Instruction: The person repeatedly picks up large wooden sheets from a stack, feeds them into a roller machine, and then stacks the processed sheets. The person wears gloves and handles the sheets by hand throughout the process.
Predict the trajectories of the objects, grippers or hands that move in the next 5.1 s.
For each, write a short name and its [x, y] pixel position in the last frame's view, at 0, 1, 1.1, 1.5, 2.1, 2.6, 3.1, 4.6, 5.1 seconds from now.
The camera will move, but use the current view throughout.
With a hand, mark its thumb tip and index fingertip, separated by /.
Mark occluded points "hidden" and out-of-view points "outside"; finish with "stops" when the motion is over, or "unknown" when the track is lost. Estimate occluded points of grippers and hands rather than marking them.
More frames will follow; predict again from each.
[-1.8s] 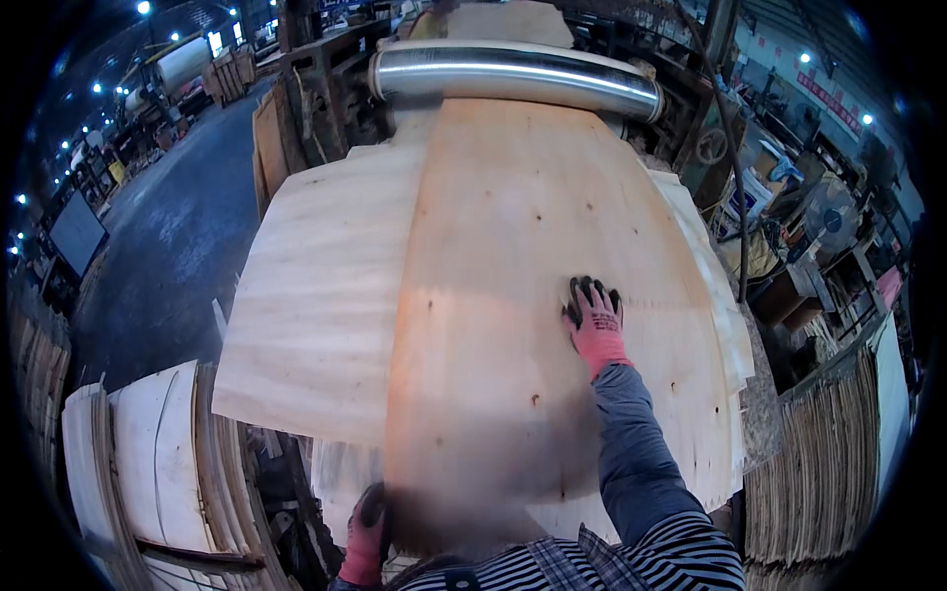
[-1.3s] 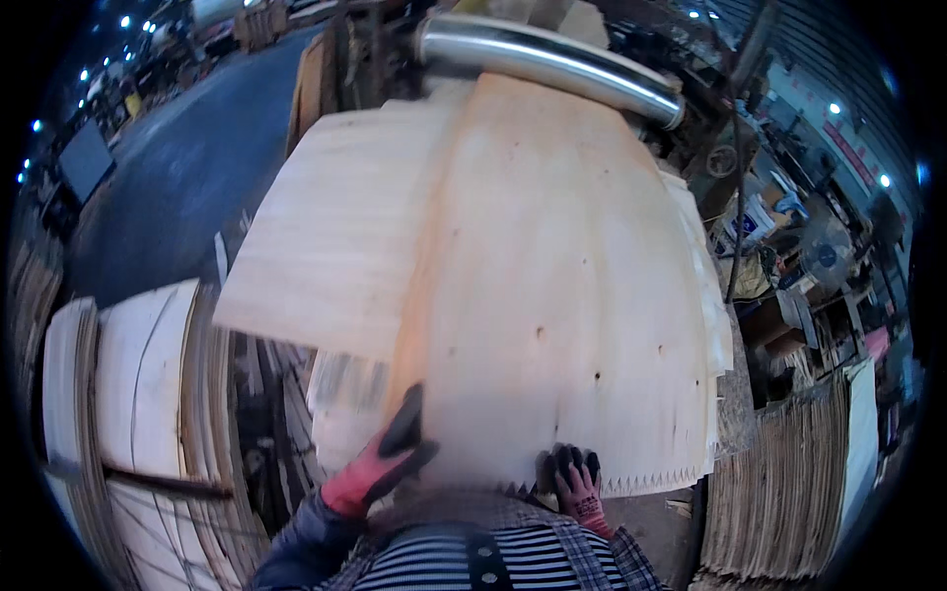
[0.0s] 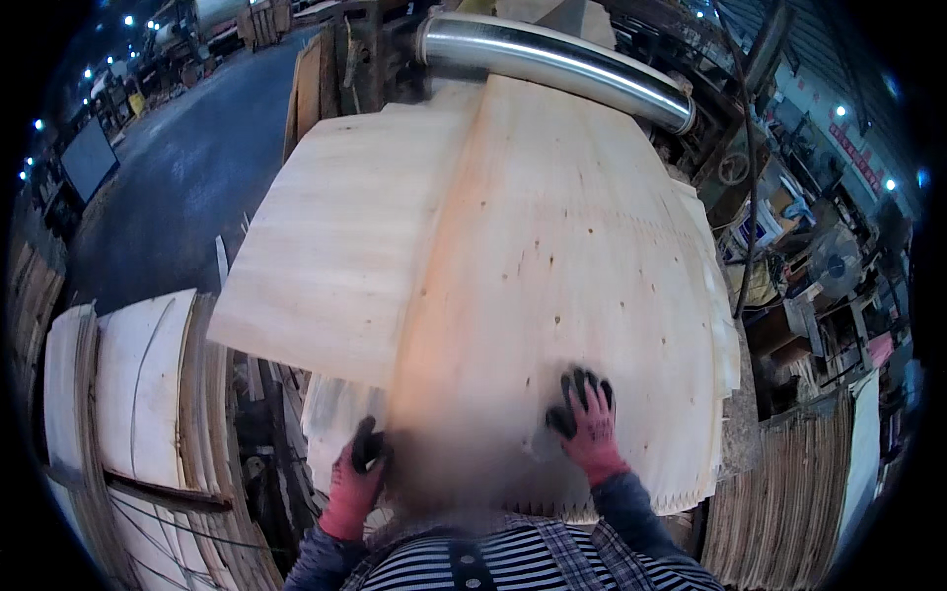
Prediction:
wood veneer sheet: [559, 325] [570, 230] [572, 204] [584, 154] hidden hidden hidden hidden hidden
wood veneer sheet: hidden [525, 453] [525, 453] [568, 321] [556, 324] [568, 259] [574, 170] hidden hidden
wood veneer sheet: hidden hidden hidden hidden hidden hidden [525, 341] [533, 243] [578, 161]
wood veneer sheet: hidden hidden hidden hidden hidden hidden hidden [519, 456] [545, 319]
left hand: [384, 458]/[368, 422] [412, 466]/[387, 422] [404, 464]/[378, 422] [398, 455]/[376, 414] [459, 441]/[466, 394] [397, 417]/[412, 404] [396, 433]/[406, 421] [405, 427]/[411, 389] [401, 466]/[375, 426]
right hand: [553, 428]/[572, 385] [611, 404]/[625, 372] [599, 356]/[612, 325] [543, 409]/[553, 375] [615, 528]/[635, 508] [562, 431]/[584, 398] [577, 235]/[601, 215] [617, 421]/[632, 395] [564, 305]/[578, 271]

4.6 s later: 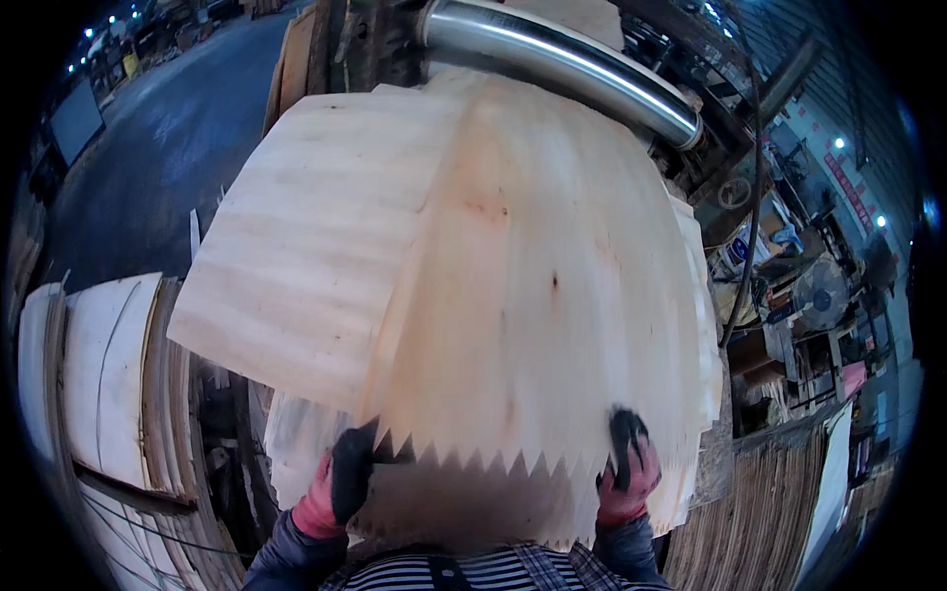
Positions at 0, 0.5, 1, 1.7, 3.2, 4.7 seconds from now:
wood veneer sheet: [525, 266] [582, 172] hidden hidden hidden hidden
wood veneer sheet: [496, 502] [530, 348] [552, 372] [574, 257] hidden hidden
wood veneer sheet: hidden hidden hidden [503, 484] [537, 319] [470, 233]
left hand: [372, 466]/[379, 426] [367, 491]/[339, 450] [428, 563]/[409, 478] [363, 481]/[338, 446] [375, 481]/[382, 452] [512, 527]/[509, 501]
right hand: [600, 463]/[618, 439] [550, 330]/[569, 295] [527, 557]/[539, 530] [580, 430]/[601, 399] [548, 554]/[541, 514] [601, 583]/[642, 546]

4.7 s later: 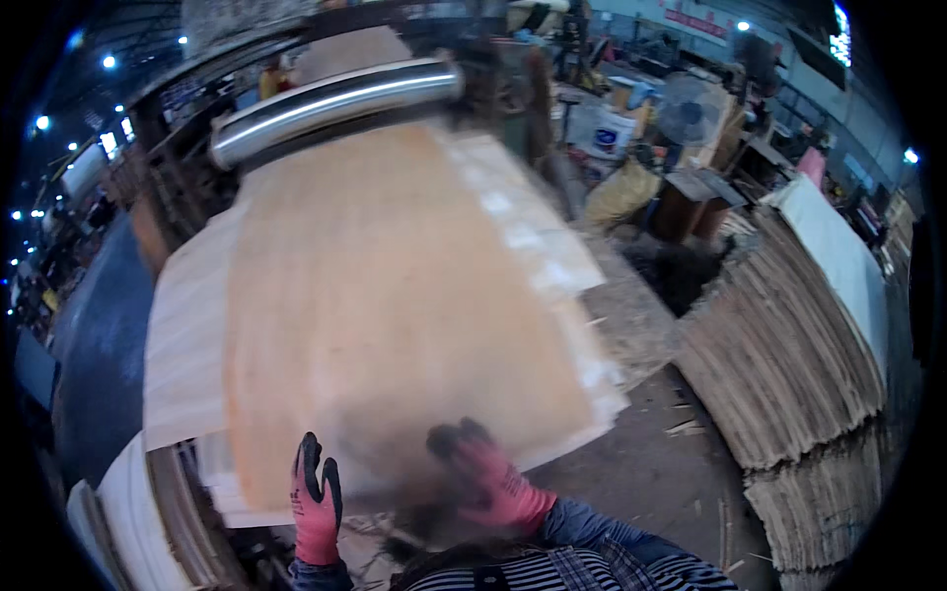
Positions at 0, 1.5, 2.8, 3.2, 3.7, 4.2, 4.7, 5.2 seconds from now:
long metal lever rod: [402, 88] [402, 88] [493, 101] [467, 87] [442, 83] [432, 95] stops
left hand: [328, 466]/[308, 440] [566, 230]/[545, 220] [678, 192]/[665, 204] [582, 197]/[571, 207] [545, 208]/[533, 215] [536, 224]/[526, 217] [533, 244]/[521, 238] [547, 247]/[530, 241]
right hand: [453, 511]/[449, 450] [630, 215]/[615, 199] [530, 71]/[524, 77] [498, 91]/[490, 94] [458, 81]/[451, 83] [447, 98]/[440, 100] [447, 106]/[436, 109] [460, 123]/[447, 118]

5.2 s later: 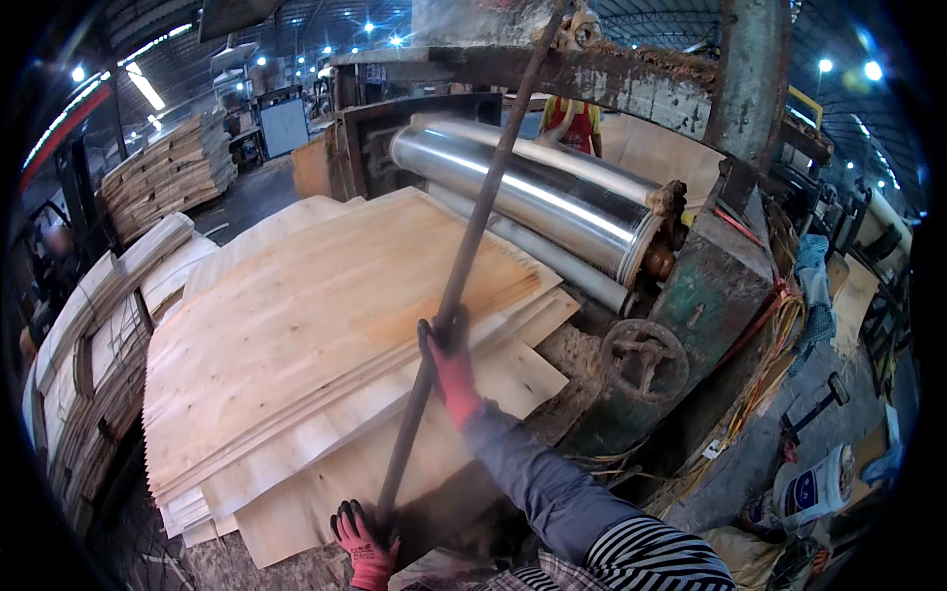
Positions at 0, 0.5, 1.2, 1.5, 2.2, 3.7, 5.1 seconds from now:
long metal lever rod: [465, 266] [466, 315] [466, 315] hidden hidden hidden hidden
left hand: [395, 539]/[354, 509] [374, 575]/[326, 547] unknown
right hand: [425, 335]/[459, 310] [422, 431]/[468, 393] [209, 576]/[195, 542] [208, 567]/[192, 539] unknown

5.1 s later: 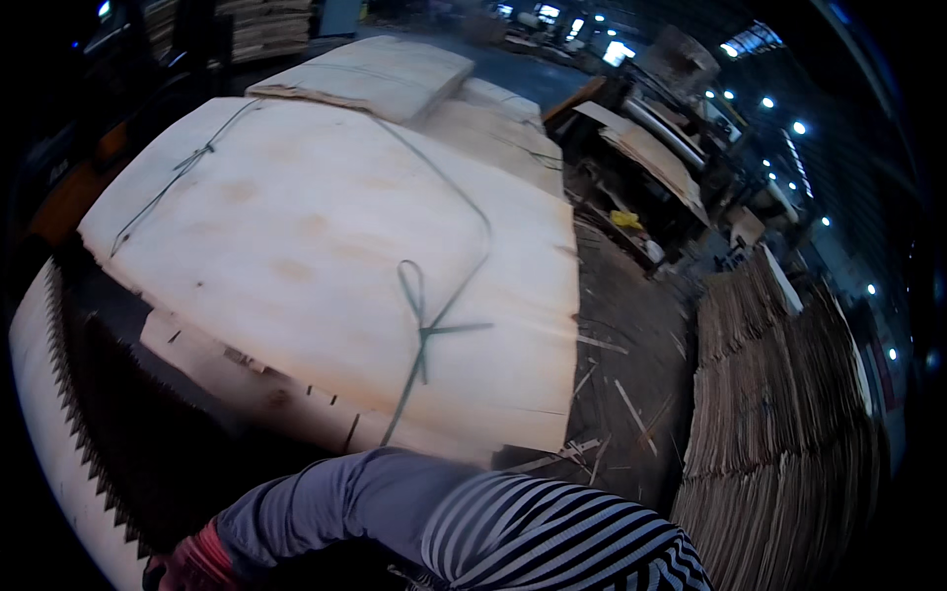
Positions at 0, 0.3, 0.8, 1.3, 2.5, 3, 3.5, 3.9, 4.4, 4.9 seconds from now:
bundle of veneer sheets: [59, 428] hidden hidden hidden hidden hidden hidden hidden outside outside
right hand: outside outside/[176, 586] unknown

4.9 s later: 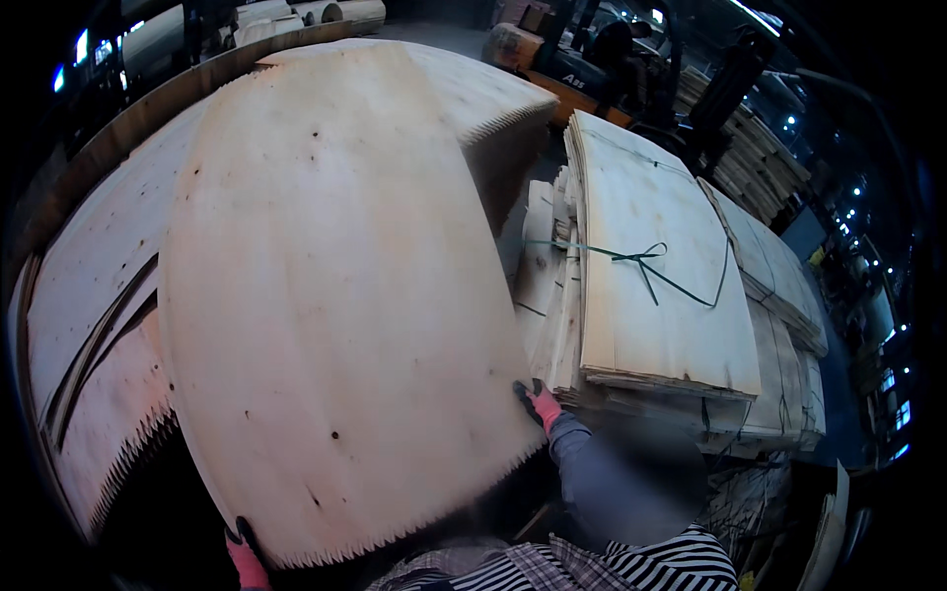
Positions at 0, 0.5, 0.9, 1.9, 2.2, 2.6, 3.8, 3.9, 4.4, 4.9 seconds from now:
bundle of veneer sheets: [333, 281] [312, 229] [336, 223] [837, 451] [847, 495] hidden hidden hidden [832, 548] hidden
left hand: [240, 520]/[238, 519] [190, 452]/[199, 449] [185, 429]/[205, 427] [736, 460]/[723, 454] [788, 445]/[778, 447] [821, 447]/[814, 452] [836, 499]/[838, 488] [829, 507]/[836, 494] [821, 507]/[831, 496] [824, 541]/[833, 536]
right hand: [520, 392]/[533, 374] [490, 261]/[492, 261] [507, 261]/[502, 273] [803, 548]/[789, 546] unknown

